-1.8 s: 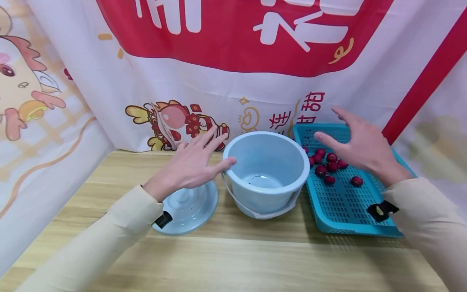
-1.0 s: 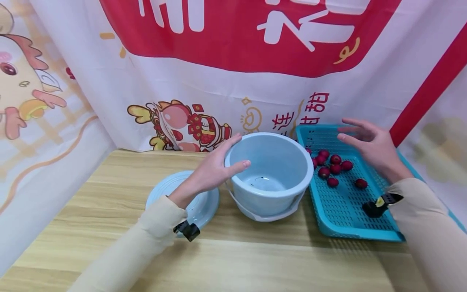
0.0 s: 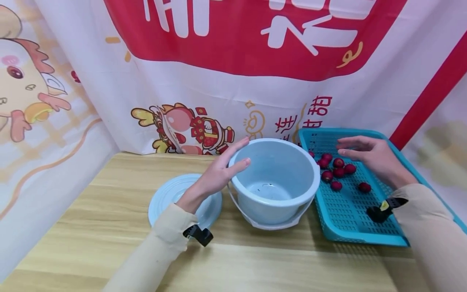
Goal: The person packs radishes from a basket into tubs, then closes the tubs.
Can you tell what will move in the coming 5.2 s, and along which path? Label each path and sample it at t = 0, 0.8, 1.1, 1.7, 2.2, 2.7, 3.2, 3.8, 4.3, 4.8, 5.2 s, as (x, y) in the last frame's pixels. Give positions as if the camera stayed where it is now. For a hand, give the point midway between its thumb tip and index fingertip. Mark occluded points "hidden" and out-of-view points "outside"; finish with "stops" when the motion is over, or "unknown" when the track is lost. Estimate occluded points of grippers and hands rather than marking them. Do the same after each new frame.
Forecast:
red radish: (327, 176) (327, 176) (327, 176) (327, 174) (327, 173) (326, 160) (323, 149) (318, 144) (296, 142) (281, 151) (280, 154)
right hand: (333, 144) (325, 166) (325, 169) (322, 172) (321, 172) (322, 160) (320, 146) (318, 142) (294, 141) (279, 152) (277, 156)

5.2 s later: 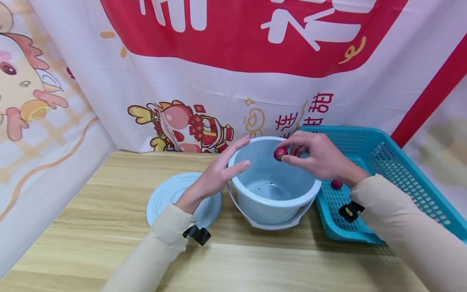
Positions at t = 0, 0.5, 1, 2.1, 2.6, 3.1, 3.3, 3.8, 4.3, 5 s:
right hand: (277, 155) (274, 159) (274, 160) (277, 160) (304, 138) (331, 137) (339, 139) (343, 149) (336, 163) (332, 175)

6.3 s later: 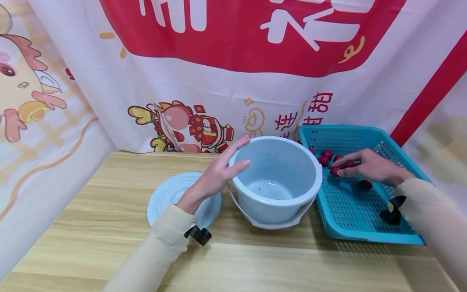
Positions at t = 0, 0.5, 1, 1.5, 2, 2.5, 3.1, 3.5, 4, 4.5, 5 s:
red radish: (336, 171) (333, 160) (330, 152) (325, 141) (308, 139) (289, 145) (282, 153) (282, 154) (282, 156) (281, 157) (280, 165)
right hand: (329, 169) (328, 159) (325, 147) (320, 139) (304, 135) (284, 144) (278, 155) (277, 156) stops

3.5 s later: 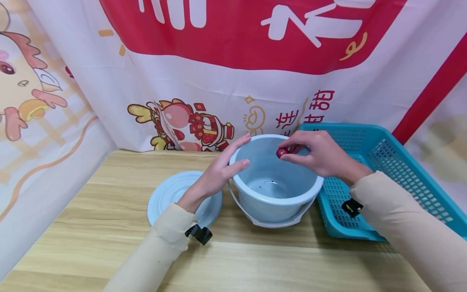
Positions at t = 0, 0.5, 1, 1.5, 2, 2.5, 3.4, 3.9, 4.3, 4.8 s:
red radish: (282, 152) (282, 154) (282, 155) (280, 164) (284, 187) stops
right hand: (277, 154) (277, 157) (277, 157) (277, 157) (278, 156) (281, 148) (317, 129) (327, 132) (338, 140) (342, 155)

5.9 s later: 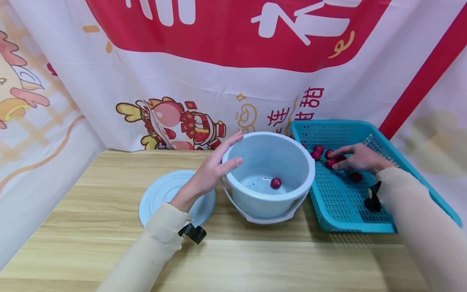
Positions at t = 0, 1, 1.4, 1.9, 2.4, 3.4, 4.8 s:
red radish: (331, 163) (326, 157) (318, 150) (312, 149) (308, 135) (276, 136) (266, 151)
right hand: (326, 161) (320, 156) (310, 149) (305, 147) (305, 132) (272, 133) (264, 151)

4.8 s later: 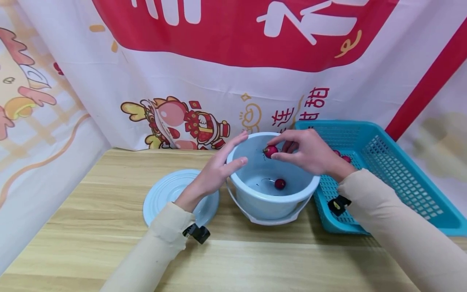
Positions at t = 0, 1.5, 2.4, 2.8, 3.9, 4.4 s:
red radish: (271, 152) (264, 175) hidden hidden hidden hidden
right hand: (269, 152) (267, 153) (292, 134) (319, 133) (356, 145) (352, 158)

